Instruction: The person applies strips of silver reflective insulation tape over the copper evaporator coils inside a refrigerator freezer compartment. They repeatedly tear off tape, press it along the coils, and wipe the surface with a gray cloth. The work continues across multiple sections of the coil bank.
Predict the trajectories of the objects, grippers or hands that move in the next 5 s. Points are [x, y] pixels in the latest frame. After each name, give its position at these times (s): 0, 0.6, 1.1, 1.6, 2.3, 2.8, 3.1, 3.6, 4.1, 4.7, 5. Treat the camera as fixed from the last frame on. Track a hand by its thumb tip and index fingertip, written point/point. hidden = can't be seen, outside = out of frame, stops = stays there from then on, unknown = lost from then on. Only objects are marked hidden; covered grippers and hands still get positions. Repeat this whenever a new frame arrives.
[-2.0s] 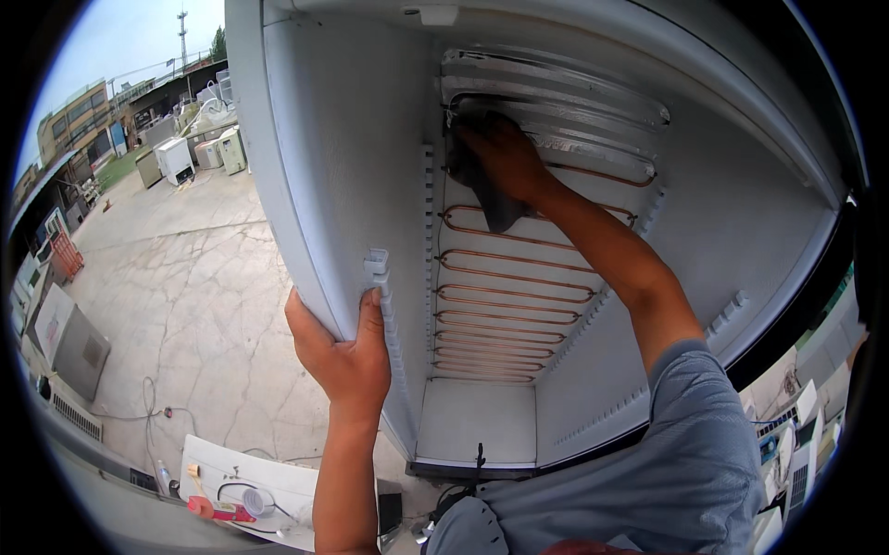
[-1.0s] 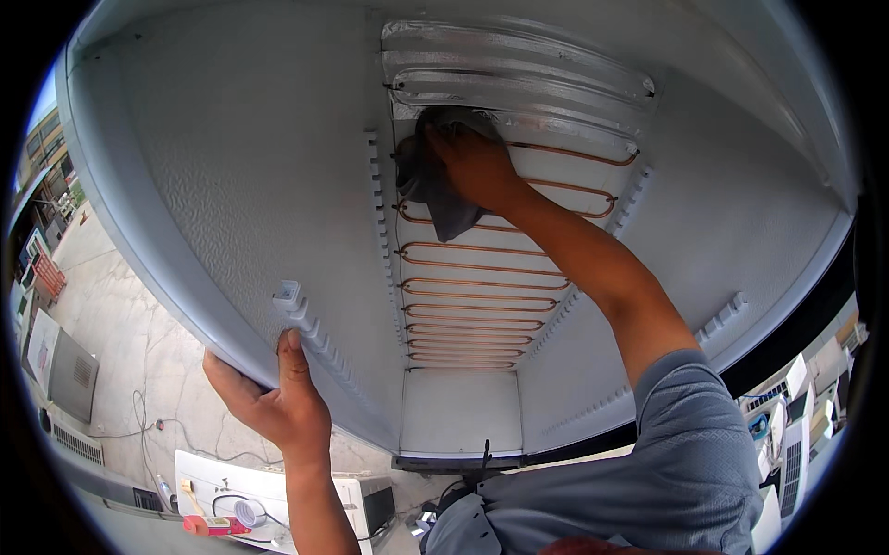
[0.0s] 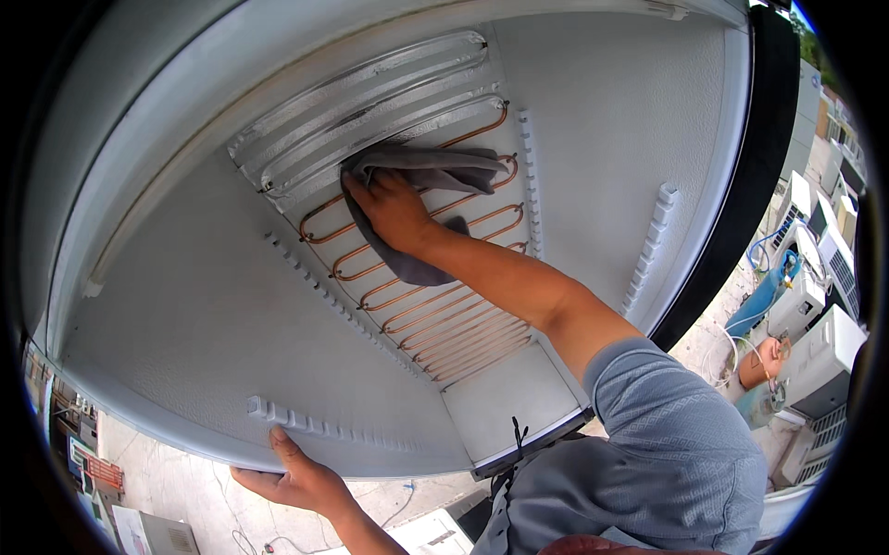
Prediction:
gray cloth: [414, 194] [498, 142] [488, 177] [361, 182] [504, 164] [507, 168] [493, 166] [361, 224] [507, 141] [494, 165] [507, 143]
right hand: [373, 199]/[351, 172] [488, 142]/[492, 103] [484, 119]/[495, 84] [321, 204]/[292, 183] [469, 112]/[452, 91] [496, 99]/[486, 68] [465, 98]/[463, 74] [360, 167]/[338, 148] [488, 109]/[487, 74] [488, 103]/[502, 59] [483, 70]/[503, 33]

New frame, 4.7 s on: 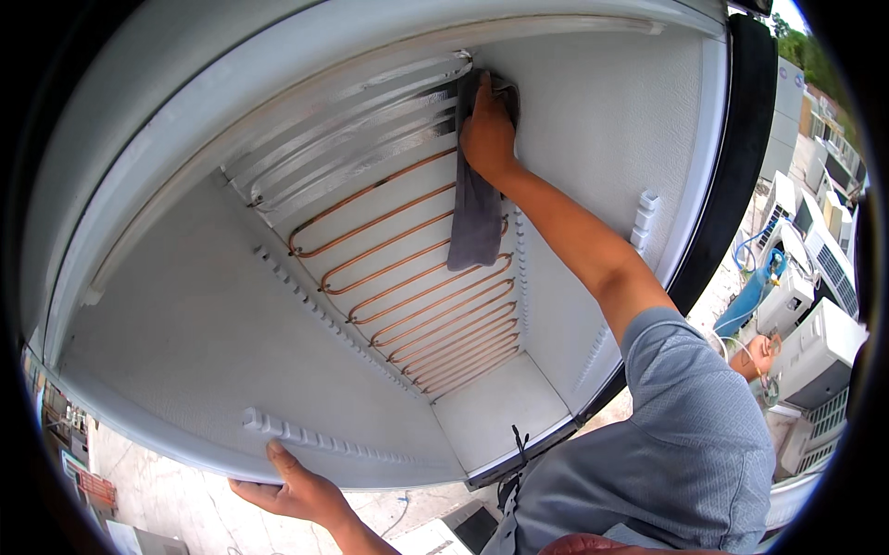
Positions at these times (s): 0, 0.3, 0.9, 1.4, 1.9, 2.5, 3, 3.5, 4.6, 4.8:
gray cloth: [479, 178] [491, 156] [472, 172] [312, 228] [420, 185] [476, 202] [392, 249] [326, 276] [481, 481] [471, 495]
left hand: [266, 445]/[229, 455] [268, 446]/[232, 456] [273, 439]/[242, 446] [285, 435]/[247, 448] [262, 446]/[231, 456] [265, 441]/[229, 451] [348, 486]/[307, 489] outside [477, 509]/[486, 482] [486, 503]/[482, 500]
right hand: [473, 116]/[486, 73] [468, 84]/[488, 47] [457, 126]/[452, 84] [270, 191]/[235, 190] [387, 150]/[355, 144] [468, 152]/[476, 119] [358, 226]/[327, 213] [296, 241]/[273, 232] [488, 501]/[486, 496] [501, 507]/[495, 501]

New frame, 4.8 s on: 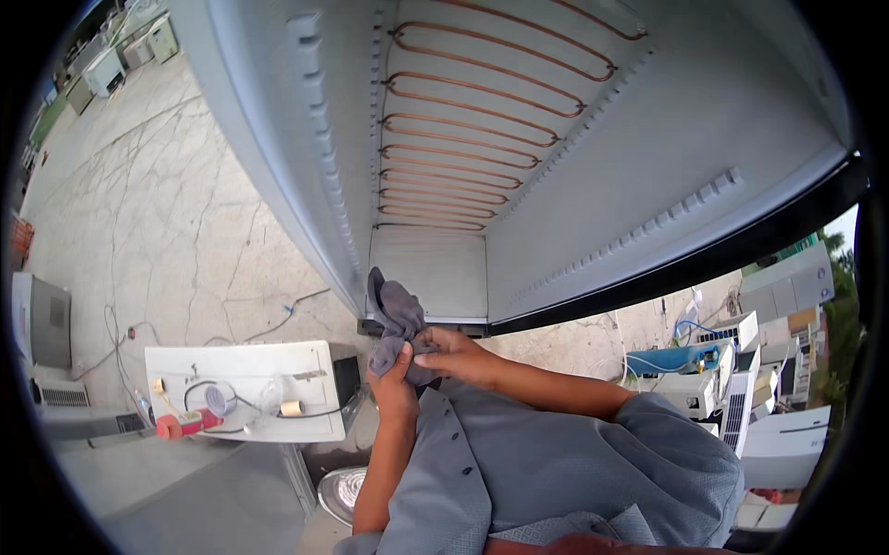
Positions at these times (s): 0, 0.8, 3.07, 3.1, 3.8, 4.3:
gray cloth: [397, 327] [279, 401] [251, 394] stops
silver foil tape strip: hidden hidden [443, 327] [448, 326] [520, 349] [547, 355]
white tape backing paper: hidden hidden [453, 321] [457, 320] [525, 342] [553, 383]
left hand: [404, 346]/[399, 341] [252, 402]/[256, 394] [441, 348]/[442, 337] [444, 343]/[447, 333] [506, 364]/[509, 350] [540, 342]/[543, 332]
right hand: [418, 358]/[411, 349] [422, 384]/[421, 374] [454, 341]/[456, 335] [458, 341]/[460, 334] [519, 356]/[518, 355] [555, 347]/[553, 342]

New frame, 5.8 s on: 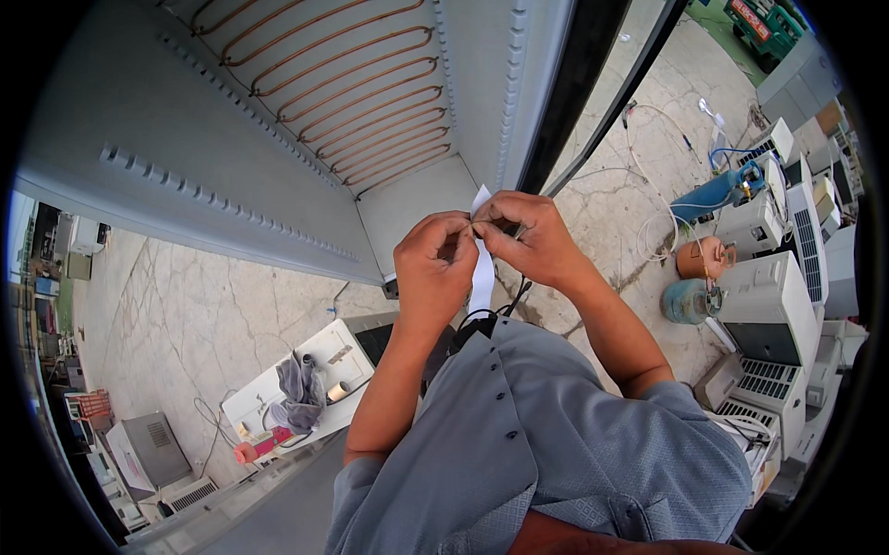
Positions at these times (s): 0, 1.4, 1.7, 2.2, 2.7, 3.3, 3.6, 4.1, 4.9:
silver foil tape strip: [481, 253] [487, 257] [485, 260] [481, 261] [479, 261] [483, 259] [456, 204] [442, 198] [449, 214]
white tape backing paper: [482, 271] [488, 273] [487, 274] [486, 274] [486, 274] [489, 272] [491, 233] [542, 199] [635, 279]
right hand: [484, 228]/[484, 227] [490, 228]/[487, 226] [486, 230]/[485, 228] [483, 228]/[485, 228] [481, 230]/[480, 227] [484, 224]/[483, 224] [513, 195]/[503, 201] [579, 202]/[570, 194] [686, 290]/[688, 284]

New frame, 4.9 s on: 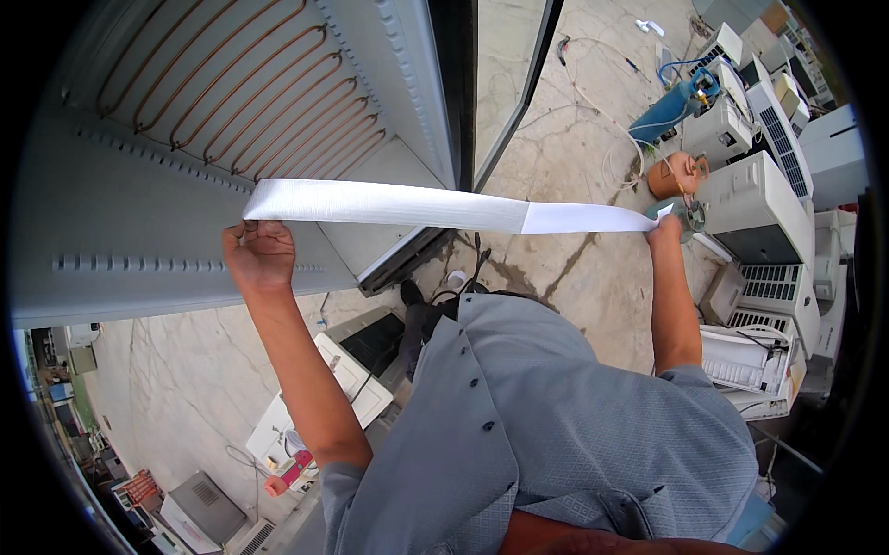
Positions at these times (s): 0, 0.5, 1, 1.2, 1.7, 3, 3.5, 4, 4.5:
silver foil tape strip: [386, 204] [303, 195] [328, 209] [371, 217] [425, 154] [543, 199] [504, 156] [509, 130] [509, 138]
white tape backing paper: [594, 218] [502, 145] stops
left hand: [240, 221]/[246, 217] [225, 233]/[231, 226] [344, 225]/[339, 220] [388, 207]/[381, 206] [454, 175]/[447, 162] [432, 165]/[449, 154] [366, 195]/[396, 154] [419, 186]/[418, 158] [412, 202]/[407, 197]
right hand: [662, 212]/[662, 205] [699, 184]/[719, 186] [348, 222]/[385, 208] [363, 214]/[397, 190] [429, 157]/[442, 142] [642, 206]/[640, 185] [634, 106]/[641, 111] [632, 52]/[641, 59] [641, 57]/[649, 70]

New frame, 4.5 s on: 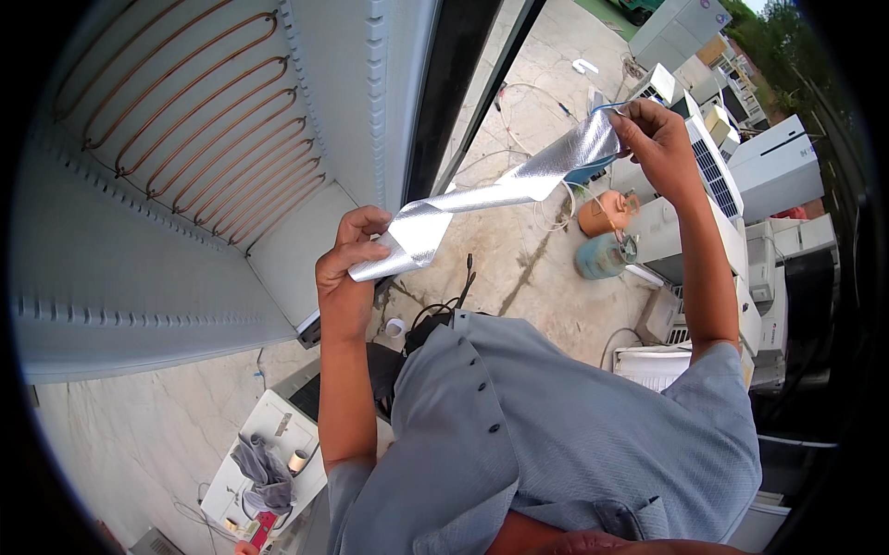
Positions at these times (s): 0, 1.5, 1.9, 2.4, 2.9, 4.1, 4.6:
silver foil tape strip: [489, 196] [442, 302] [413, 325] [398, 332] [375, 316] [436, 332] [433, 335]
left hand: [387, 260]/[387, 255] [375, 286]/[408, 301] [374, 299]/[400, 288] [368, 292]/[370, 268] [336, 291]/[330, 271] [418, 304]/[422, 303] [426, 320]/[425, 310]
right hand: [611, 119]/[615, 130] [439, 315]/[441, 330] [417, 365]/[423, 371] [417, 379]/[417, 382] [417, 354]/[419, 359] [450, 357]/[449, 358] [442, 364]/[444, 362]

